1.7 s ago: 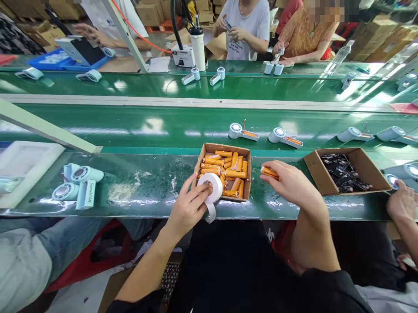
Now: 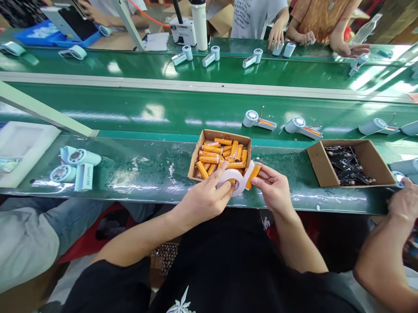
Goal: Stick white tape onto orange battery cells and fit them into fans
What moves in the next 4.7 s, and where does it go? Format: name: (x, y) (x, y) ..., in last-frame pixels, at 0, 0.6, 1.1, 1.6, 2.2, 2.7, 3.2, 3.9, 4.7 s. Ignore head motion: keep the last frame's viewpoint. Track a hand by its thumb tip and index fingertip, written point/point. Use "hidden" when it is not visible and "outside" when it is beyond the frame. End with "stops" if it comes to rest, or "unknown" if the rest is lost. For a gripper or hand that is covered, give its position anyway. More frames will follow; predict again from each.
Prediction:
white tape roll: (231, 182) (222, 162) (222, 162) (222, 162) (222, 162) (222, 162) (222, 166) (210, 171) (228, 172)
light blue handheld fan: (84, 164) (84, 164) (92, 165) (152, 127) (214, 120) (217, 113) (225, 113) stops
orange battery cell: (253, 177) (282, 161) hidden hidden (219, 110) (222, 118) (234, 119) stops
orange battery cell: hidden hidden hidden hidden hidden hidden hidden (236, 161) (248, 170)
left hand: (229, 190)/(236, 188) (200, 173)/(201, 159) (111, 174)/(106, 168) (150, 133)/(151, 131) (213, 117)/(214, 117) (218, 112)/(220, 111) (219, 177)/(222, 171) (205, 181)/(212, 178) (223, 180)/(230, 179)
right hand: (249, 180)/(248, 163) (280, 161)/(305, 147) unknown

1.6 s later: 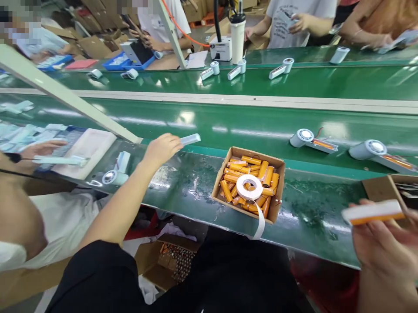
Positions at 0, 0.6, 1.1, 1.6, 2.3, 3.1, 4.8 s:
white tape roll: (250, 186) (250, 186) (250, 186) (249, 192) (236, 197) (258, 202) (253, 187)
light blue handheld fan: (184, 141) (244, 137) (249, 133) (336, 148) stops
light blue handheld fan: hidden hidden (155, 124) (155, 124) (155, 124) (155, 124) (203, 111)
orange battery cell: hidden (252, 131) (254, 138) (345, 159) stops
orange battery cell: hidden hidden hidden hidden (271, 196) (292, 216) hidden
left hand: (182, 147)/(183, 144) (243, 132)/(244, 133) (249, 129)/(251, 128) (246, 206)/(250, 199) (230, 207)/(238, 207) (251, 212)/(260, 213) (202, 120)/(203, 114)

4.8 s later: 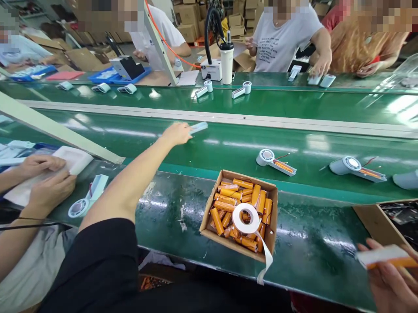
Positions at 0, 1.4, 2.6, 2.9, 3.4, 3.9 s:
white tape roll: (246, 217) (246, 217) (246, 217) (246, 219) (196, 227) (206, 254)
light blue handheld fan: (193, 130) (252, 159) (270, 165) (275, 189) stops
orange battery cell: hidden (259, 160) (276, 168) (288, 197) stops
left hand: (191, 139)/(193, 132) (250, 151)/(253, 152) (267, 157)/(272, 152) (243, 234)/(250, 230) (199, 247)/(210, 237) (201, 281)/(213, 272)

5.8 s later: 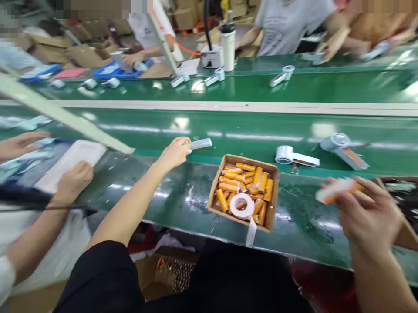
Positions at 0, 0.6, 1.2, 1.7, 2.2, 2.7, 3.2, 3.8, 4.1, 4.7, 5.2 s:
white tape roll: (242, 206) (242, 206) (242, 206) (245, 204) (226, 203) (227, 208) (249, 231) (253, 237) (264, 237) (261, 235) (187, 183)
light blue handheld fan: (194, 145) (243, 139) (247, 142) (276, 171) stops
orange battery cell: hidden (254, 130) (256, 145) (289, 176) stops
orange battery cell: hidden hidden hidden hidden hidden (266, 206) (279, 225) (278, 241) (282, 239) (296, 229) (323, 202)
left hand: (189, 152)/(194, 148) (240, 142)/(241, 143) (246, 151)/(246, 149) (247, 216)/(244, 214) (219, 217)/(227, 214) (220, 223)/(231, 222) (235, 243)/(255, 246) (237, 248)/(251, 258) (247, 257)/(268, 281) (261, 252)/(269, 250) (189, 199)/(194, 190)

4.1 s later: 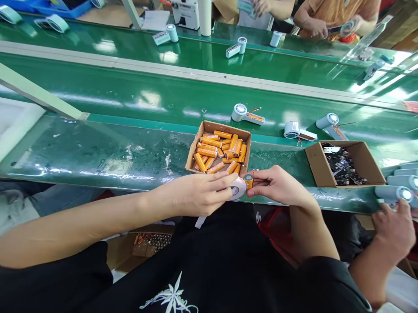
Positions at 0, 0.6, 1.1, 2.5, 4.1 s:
white tape roll: (236, 187) (234, 189) (160, 153) (166, 159) (166, 159)
orange battery cell: (249, 182) (260, 176) (281, 157) (260, 138) hidden
left hand: (221, 195)/(237, 209) (233, 197)/(239, 194) (165, 164)/(169, 157) (177, 118)/(177, 125) (181, 120)/(180, 126)
right hand: (246, 194)/(239, 185) (254, 177)/(260, 166) (288, 154)/(290, 144) (262, 132)/(260, 129) unknown

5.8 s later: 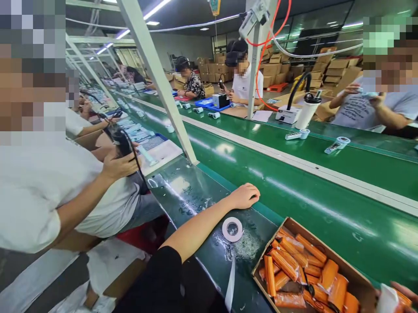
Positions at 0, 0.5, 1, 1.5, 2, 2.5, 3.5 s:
left hand: (259, 198)/(258, 201) (259, 193)/(258, 198) (258, 183)/(259, 186) (259, 188)/(260, 186) (253, 196)/(254, 198) (255, 190)/(253, 193) (254, 192)/(251, 193)

